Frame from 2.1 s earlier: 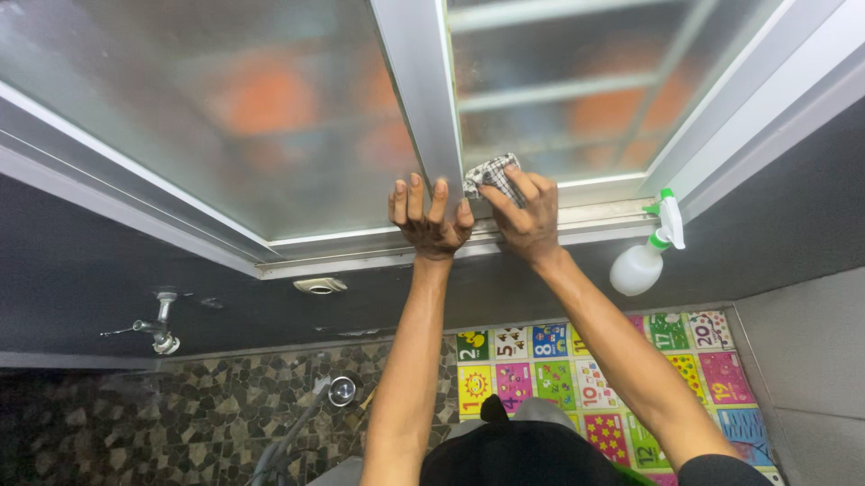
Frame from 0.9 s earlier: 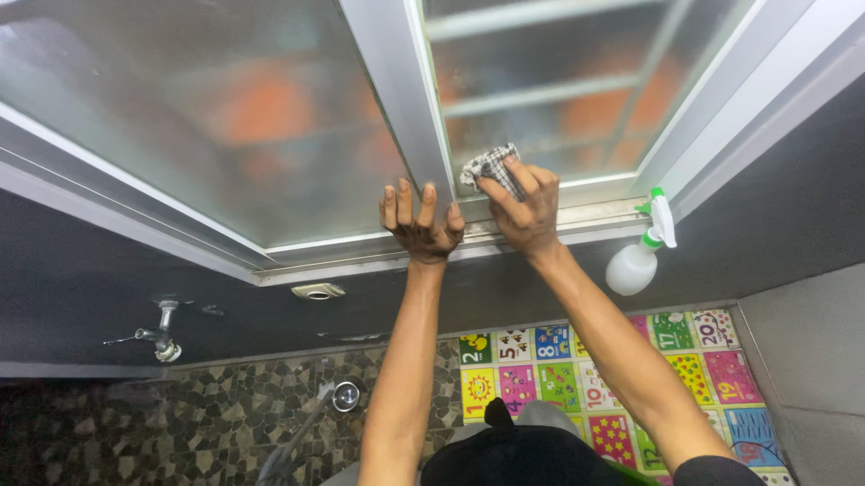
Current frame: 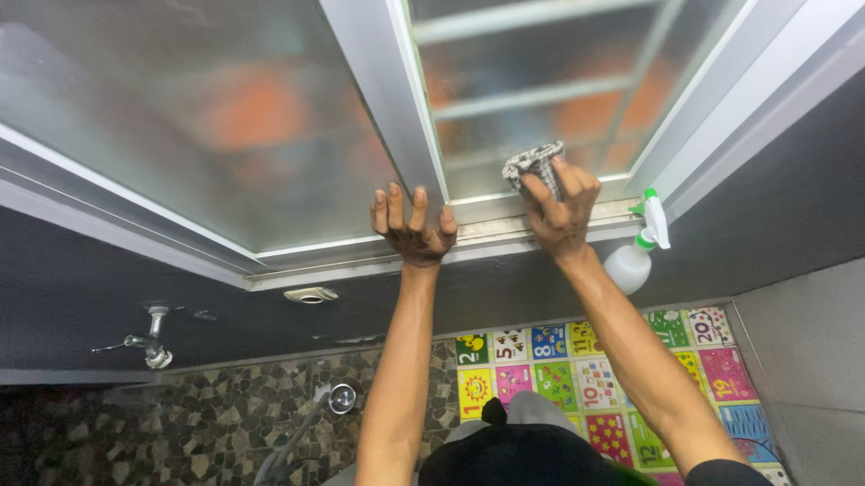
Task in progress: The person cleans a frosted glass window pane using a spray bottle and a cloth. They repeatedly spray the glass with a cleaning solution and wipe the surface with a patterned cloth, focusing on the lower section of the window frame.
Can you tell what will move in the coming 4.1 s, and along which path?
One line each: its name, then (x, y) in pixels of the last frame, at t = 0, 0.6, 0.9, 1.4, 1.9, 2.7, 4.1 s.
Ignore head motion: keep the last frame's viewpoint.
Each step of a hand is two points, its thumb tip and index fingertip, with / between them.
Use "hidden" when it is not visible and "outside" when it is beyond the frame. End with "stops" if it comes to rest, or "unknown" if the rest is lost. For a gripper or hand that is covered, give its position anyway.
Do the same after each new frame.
checkered cloth: (534, 166) (535, 162) (577, 131) (587, 142) (570, 136) (588, 131) (622, 127)
left hand: (446, 209)/(420, 191) (448, 207)/(421, 189) (480, 198)/(448, 185) (541, 187)/(532, 164) (524, 175)/(511, 147) (539, 175)/(510, 148) (552, 173)/(525, 147)
right hand: (527, 186)/(526, 175) (536, 187)/(528, 171) (566, 160)/(566, 141) (576, 165)/(580, 150) (563, 165)/(561, 147) (580, 160)/(580, 142) (606, 150)/(611, 129)

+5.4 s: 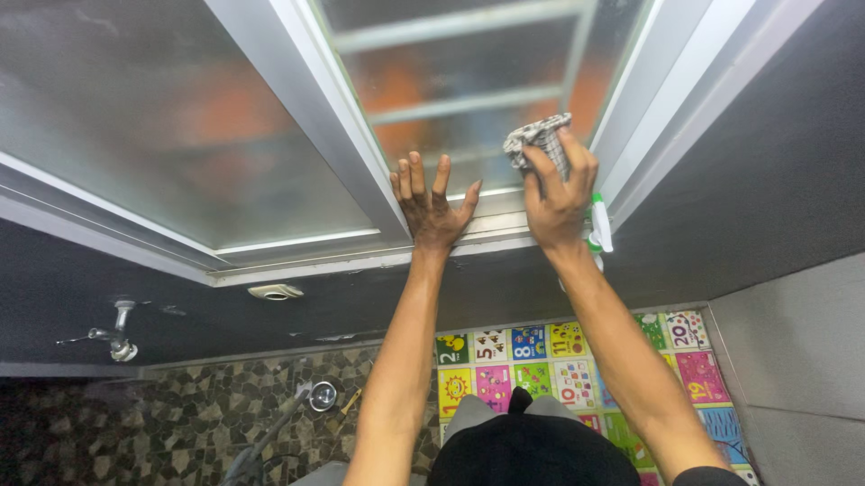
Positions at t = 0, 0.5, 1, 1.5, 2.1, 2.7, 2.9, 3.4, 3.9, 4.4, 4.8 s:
checkered cloth: (538, 142) (521, 152) (531, 171) (530, 193) (455, 224) (477, 222) (458, 229) stops
white spray bottle with green nozzle: (597, 236) (597, 236) (597, 236) (597, 236) (597, 236) (597, 236) (597, 236) (597, 236) (615, 254) (616, 266) (616, 299)
left hand: (480, 185)/(446, 160) (480, 183)/(446, 158) (478, 183)/(446, 159) (476, 192)/(448, 163) (459, 251)/(454, 221) (473, 264)/(452, 236) (490, 281)/(470, 255) (573, 288)/(553, 253) (598, 289)/(584, 254) (597, 308)/(567, 259) (594, 340)/(563, 295)
right hand: (530, 168)/(529, 146) (519, 179)/(514, 161) (531, 198)/(525, 175) (541, 213)/(539, 185) (484, 233)/(459, 215) (506, 237)/(501, 213) (548, 251)/(553, 227) (595, 253)/(615, 226) (595, 255)/(609, 232) (596, 267)/(619, 226) (583, 274)/(597, 245)

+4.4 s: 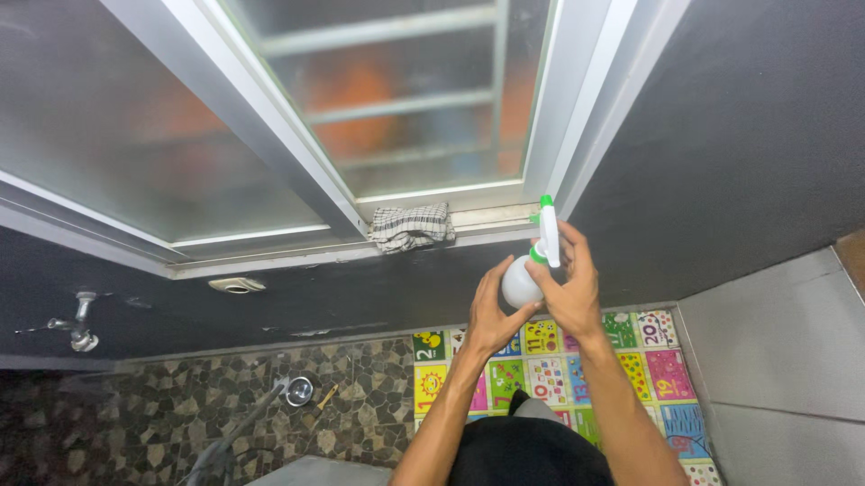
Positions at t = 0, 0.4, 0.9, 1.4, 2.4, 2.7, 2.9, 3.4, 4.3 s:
white spray bottle with green nozzle: (532, 262) (516, 294) (507, 301) (482, 315) (370, 316) (351, 304) (348, 295) (394, 259) (463, 279)
left hand: (537, 307)/(509, 257) (528, 338)/(498, 292) (527, 344)/(497, 296) (516, 355)/(484, 305) (434, 357)/(403, 306) (424, 351)/(395, 299) (423, 340)/(392, 287) (452, 313)/(424, 252) (497, 337)/(477, 269)
right hand: (530, 264)/(554, 224) (504, 270)/(519, 242) (498, 267)/(510, 264) (472, 288)/(484, 268) (372, 281)/(387, 272) (358, 274)/(374, 255) (357, 263)/(374, 241) (413, 219)/(430, 200) (463, 246)/(477, 230)

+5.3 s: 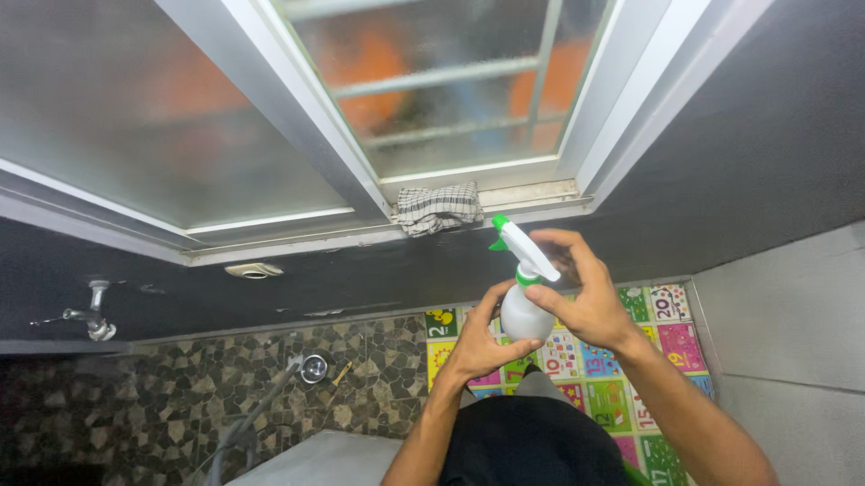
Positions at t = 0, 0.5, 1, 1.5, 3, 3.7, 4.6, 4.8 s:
checkered cloth: (439, 208) (439, 208) (439, 208) (476, 193) (491, 196) (506, 191) (558, 49) outside
white spray bottle with green nozzle: (526, 286) (435, 280) (391, 283) (413, 255) (411, 244) (399, 253) stops
left hand: (540, 345)/(523, 282) (465, 305)/(436, 263) (416, 288)/(394, 259) (428, 257)/(406, 232) (425, 255)/(396, 235) (442, 289)/(416, 272) (400, 119)/(386, 50) (370, 55)/outside
right hand: (528, 290)/(535, 237) (440, 292)/(445, 262) (418, 244)/(414, 209) (491, 217)/(469, 195) (503, 214)/(493, 193) (523, 207)/(520, 182) (533, 82)/(580, 50) outside

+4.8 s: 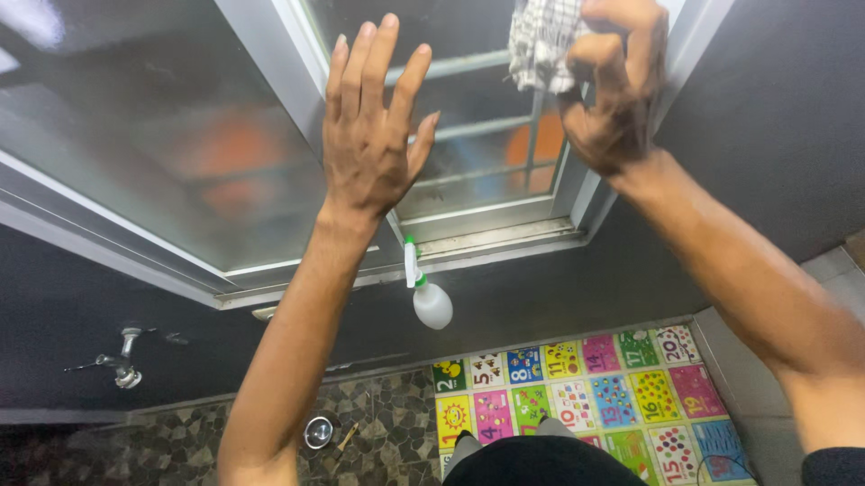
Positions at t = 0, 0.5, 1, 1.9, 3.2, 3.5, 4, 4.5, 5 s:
checkered cloth: (550, 43) (524, 63) (575, 11) (581, 32) (555, 68) (551, 53) (585, 45) (541, 70) (512, 17)
left hand: (424, 120)/(421, 58) (445, 116)/(427, 51) (468, 109)/(439, 62) (479, 114)/(445, 69) (478, 113)/(445, 73) (476, 117)/(443, 79) (466, 121)/(433, 82) (458, 123)/(435, 86) (456, 121)/(431, 85)
right hand: (559, 73)/(581, 52) (496, 107)/(485, 72) (584, 55)/outside (576, 73)/(584, 16) (546, 116)/(571, 67) (530, 103)/(558, 44) (539, 96)/(567, 42) (529, 114)/(506, 92) (502, 80)/(470, 49)

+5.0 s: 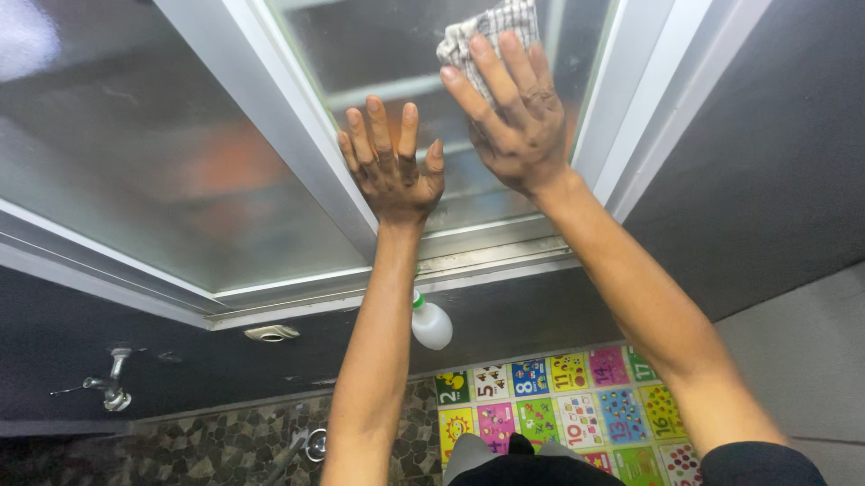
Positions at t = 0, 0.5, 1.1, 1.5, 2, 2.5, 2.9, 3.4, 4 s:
checkered cloth: (489, 40) (562, 42) (548, 67) (479, 107) (463, 55) (537, 78) (553, 95) (560, 85) (541, 156)
right hand: (483, 101)/(448, 73) (535, 68)/(534, 17) (529, 110)/(512, 76) (479, 149)/(446, 135) (453, 114)/(431, 81) (527, 122)/(505, 91) (521, 140)/(525, 106) (544, 125)/(537, 88) (520, 186)/(521, 159)

